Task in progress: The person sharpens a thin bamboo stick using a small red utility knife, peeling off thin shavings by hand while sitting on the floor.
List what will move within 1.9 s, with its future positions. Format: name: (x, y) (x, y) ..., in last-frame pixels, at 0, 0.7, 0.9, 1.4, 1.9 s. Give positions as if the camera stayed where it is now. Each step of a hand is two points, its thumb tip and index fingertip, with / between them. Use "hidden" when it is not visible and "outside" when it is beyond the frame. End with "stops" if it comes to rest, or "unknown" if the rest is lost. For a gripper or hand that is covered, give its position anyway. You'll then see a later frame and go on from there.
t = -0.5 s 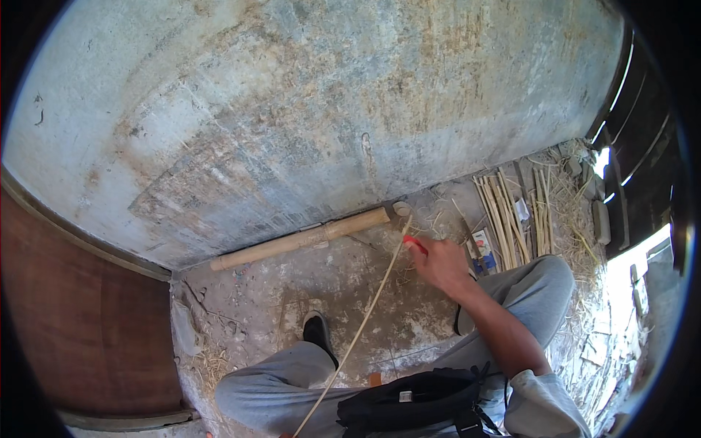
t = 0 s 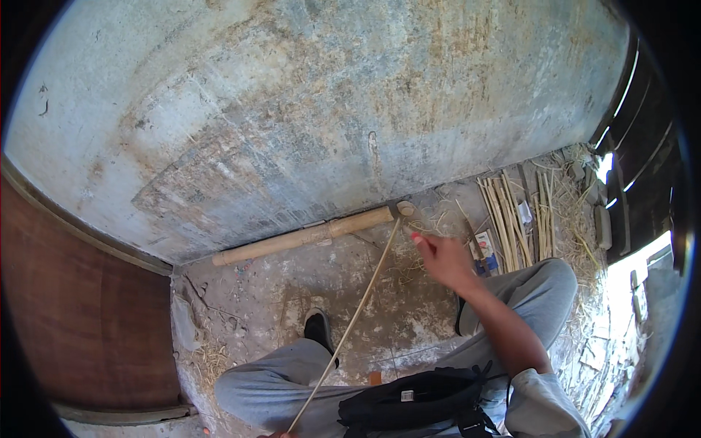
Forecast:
thin bamboo stick: (349, 327) (384, 264) (386, 266) (377, 267) (374, 283)
small red utility knife: (417, 238) (375, 324) (374, 328) (367, 328) (381, 296)
left hand: (288, 435)/outside (338, 376)/(338, 386) (339, 376)/(338, 385) (331, 380)/(331, 385) (333, 405)/(326, 392)
right hand: (421, 240)/(424, 244) (378, 334)/(379, 321) (377, 336)/(380, 325) (369, 338)/(373, 322) (384, 304)/(392, 294)

